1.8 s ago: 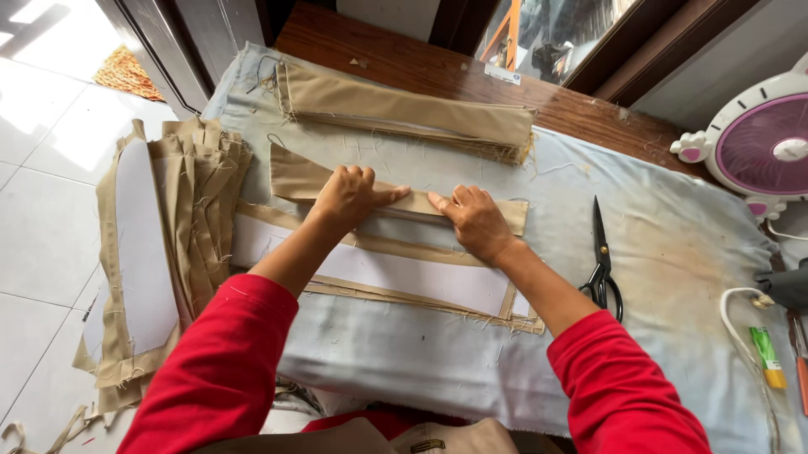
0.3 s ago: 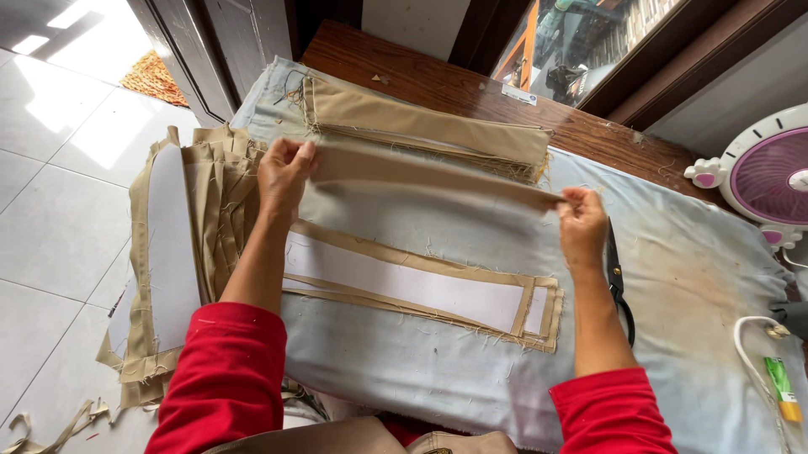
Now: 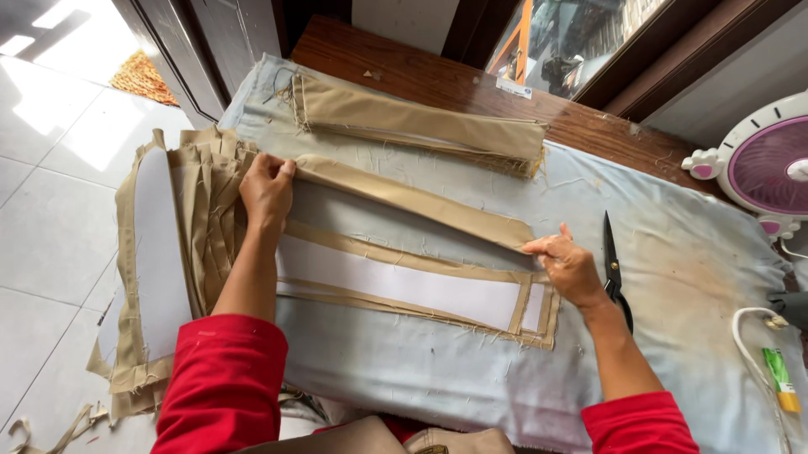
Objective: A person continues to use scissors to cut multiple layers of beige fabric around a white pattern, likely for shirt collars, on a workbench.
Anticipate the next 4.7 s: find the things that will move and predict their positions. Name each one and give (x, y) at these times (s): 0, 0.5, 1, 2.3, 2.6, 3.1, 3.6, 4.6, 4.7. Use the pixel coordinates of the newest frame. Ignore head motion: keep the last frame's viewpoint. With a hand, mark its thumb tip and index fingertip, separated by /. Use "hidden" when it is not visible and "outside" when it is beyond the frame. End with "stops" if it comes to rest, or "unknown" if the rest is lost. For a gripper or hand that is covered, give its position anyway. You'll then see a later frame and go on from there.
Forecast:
plain beige fabric collar strip: (410, 199) (434, 127) (424, 125) (424, 116) stops
beige collar piece with white interfacing: (389, 280) (389, 280) (389, 280) (377, 274) (379, 273) (419, 260) (298, 253) (313, 284) (311, 289)
black tailor scissors: (612, 274) (612, 274) (612, 274) (612, 274) (612, 274) (612, 274) (612, 274) (515, 318) (476, 339)
left hand: (290, 160)/(283, 161) (297, 71)/(299, 82) (312, 95)/(301, 87) (435, 318)/(432, 278) (430, 314)/(422, 292) (377, 229)/(378, 223) (391, 230)/(407, 234) (388, 228)/(404, 205) (382, 233)/(394, 211)
right hand: (538, 254)/(525, 250) (578, 132)/(567, 129) (536, 129)/(546, 134) (506, 264)/(505, 259) (500, 274)/(500, 275) (607, 296)/(601, 295) (515, 226)/(518, 207) (530, 374)/(492, 356) (475, 397)/(459, 370)

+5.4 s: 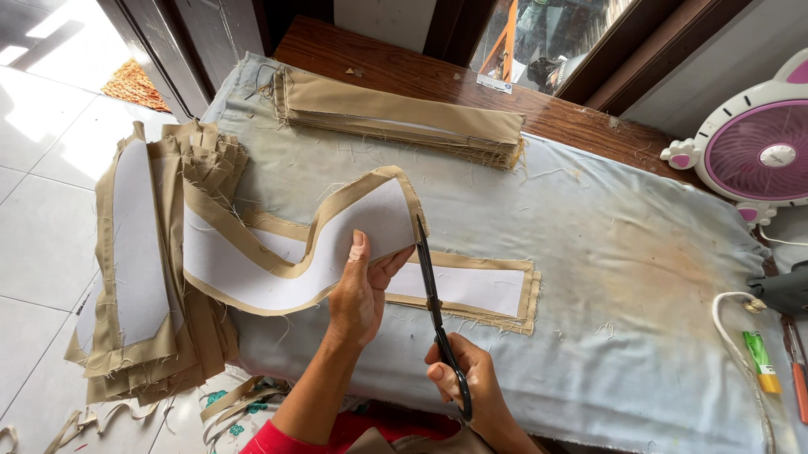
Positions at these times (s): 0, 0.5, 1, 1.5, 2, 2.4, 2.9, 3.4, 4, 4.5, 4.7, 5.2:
beige collar piece with white interfacing: (300, 285) (301, 287) (307, 288) (304, 280) (303, 283) (301, 286) (302, 284) (299, 287) (302, 287) (301, 287) (294, 291) (359, 164)
black tailor scissors: (436, 313) (436, 318) (444, 309) (441, 309) (434, 291) (427, 285) (425, 271) (419, 270) (417, 269) (423, 267) (423, 269) (436, 292)
left hand: (358, 235)/(366, 207) (357, 237)/(369, 209) (371, 247)/(375, 216) (370, 241)/(366, 209) (387, 241)/(389, 224) (384, 245)/(380, 227) (383, 241)/(377, 221) (380, 242)/(367, 225) (380, 245)/(361, 223) (384, 251)/(367, 227) (373, 255)/(376, 242) (389, 166)/(392, 175)
right hand: (427, 365)/(431, 366) (421, 365)/(432, 376) (425, 355)/(430, 367) (420, 353)/(433, 367) (416, 341)/(421, 353) (407, 339)/(419, 354) (409, 327)/(416, 343) (403, 324)/(415, 344) (401, 323)/(411, 344) (405, 318)/(415, 344) (405, 321)/(415, 344) (432, 359)/(426, 368)

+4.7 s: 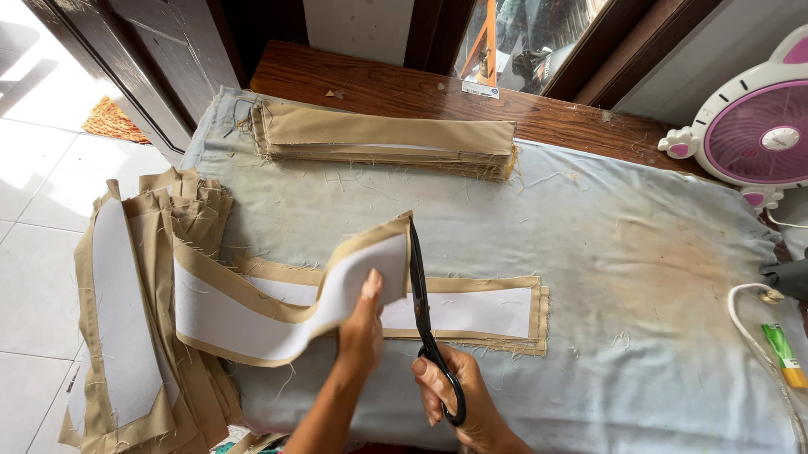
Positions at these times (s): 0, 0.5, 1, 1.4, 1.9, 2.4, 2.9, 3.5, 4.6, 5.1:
beige collar piece with white interfacing: (293, 335) (346, 206) (325, 222) (322, 226) (325, 225) (352, 229) (340, 211) (347, 228) (358, 256) (356, 257)
black tailor scissors: (423, 319) (436, 345) (431, 353) (429, 354) (431, 356) (440, 354) (447, 367) (436, 366) stops
left hand: (371, 289)/(374, 272) (377, 205)/(381, 212) (338, 252)/(348, 233) (336, 255)/(346, 239) (340, 259)/(352, 240) (369, 276)/(386, 266) (354, 236)/(334, 210) (375, 285)/(320, 208) (384, 319)/(335, 237) (381, 315)/(332, 241)
right hand: (411, 362)/(424, 384) (443, 404)/(437, 408) (444, 411)/(442, 415) (435, 410)/(445, 416) (432, 408)/(449, 420) (439, 408)/(449, 417) (448, 419)/(466, 431) (444, 425)/(449, 430) (432, 423)/(439, 430) (430, 424)/(448, 434)

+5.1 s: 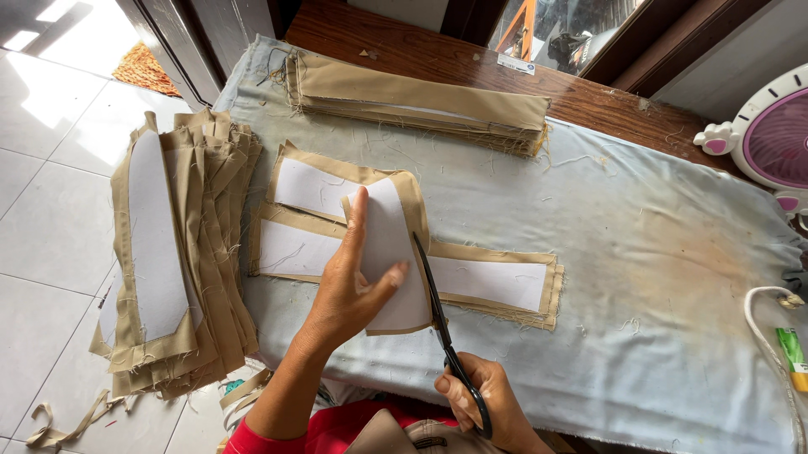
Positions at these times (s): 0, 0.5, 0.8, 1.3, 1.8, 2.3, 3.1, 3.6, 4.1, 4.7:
beige collar piece with white interfacing: (383, 208) (394, 236) (396, 238) (393, 247) (398, 254) (383, 248) (388, 267) (389, 267) (390, 275) (398, 302)
left hand: (401, 267)/(360, 190) (408, 292)/(387, 218) (406, 291)/(386, 218) (398, 286)/(397, 221) (402, 293)/(392, 219) (389, 250)/(376, 200) (403, 285)/(374, 209) (399, 288)/(372, 209) (403, 270)/(375, 213) (398, 289)/(373, 219)
right hand: (436, 380)/(451, 392) (440, 377)/(444, 389) (435, 378)/(446, 393) (437, 383)/(439, 393) (434, 374)/(444, 391) (432, 380)/(453, 396) (439, 393)/(437, 393) (430, 385)/(440, 397) (426, 383)/(446, 398) (430, 389)/(437, 402)

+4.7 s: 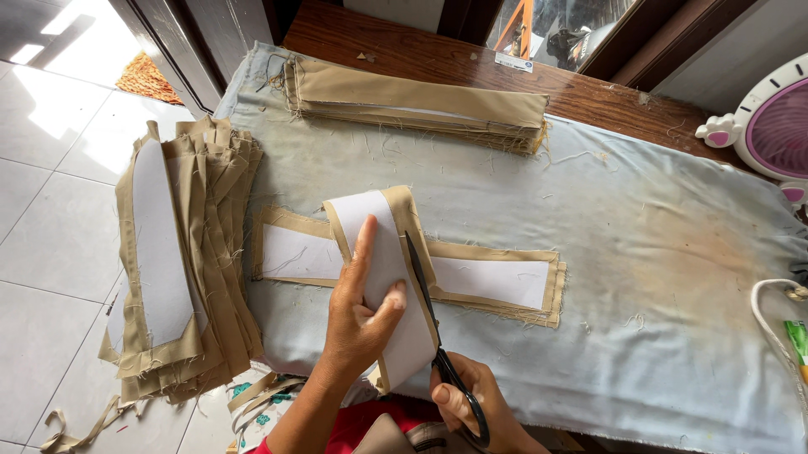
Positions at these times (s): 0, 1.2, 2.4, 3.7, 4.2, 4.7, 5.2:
beige collar piece with white interfacing: (398, 303) (407, 327) (415, 343) (416, 357) (416, 356) (418, 369) (417, 371)
black tailor scissors: (433, 330) (433, 320) (433, 314) (430, 320) stops
right hand: (431, 389)/(439, 402) (427, 386)/(428, 390) (431, 391)/(441, 397) (435, 398)/(435, 398) (430, 387)/(443, 405) (444, 384)/(423, 383) (441, 386)/(433, 393)

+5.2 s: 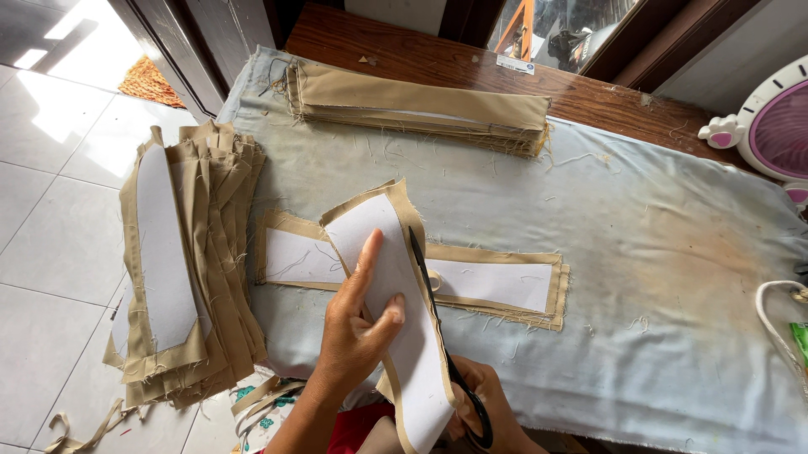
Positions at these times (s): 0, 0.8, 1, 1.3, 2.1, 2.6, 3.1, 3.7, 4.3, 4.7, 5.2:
beige collar piece with white interfacing: (422, 376) (433, 390) (432, 391) (425, 392) (416, 375) (421, 379) (454, 354) (360, 267) (272, 218) (270, 227) (276, 241)
black tailor scissors: (438, 325) (441, 322) (440, 321) (442, 325) (444, 316) (448, 316) (518, 235) (501, 215) (455, 310) (445, 312) (440, 315)
left hand: (396, 302)/(377, 235) (401, 307)/(389, 243) (399, 307)/(385, 244) (407, 317)/(395, 253) (405, 319)/(399, 254) (408, 324)/(406, 259) (469, 403)/(440, 289) (451, 343)/(450, 315) (372, 220)/(390, 227) (373, 222)/(402, 225) (372, 228)/(398, 229)
right hand: (446, 390)/(437, 397) (434, 386)/(427, 380) (428, 390)/(426, 385) (450, 386)/(414, 352) (444, 368)/(451, 387) (446, 365)/(450, 381) (492, 275)/(493, 291) (463, 261)/(465, 278) (463, 374)/(450, 364) (447, 376)/(442, 369) (449, 378)/(436, 368)

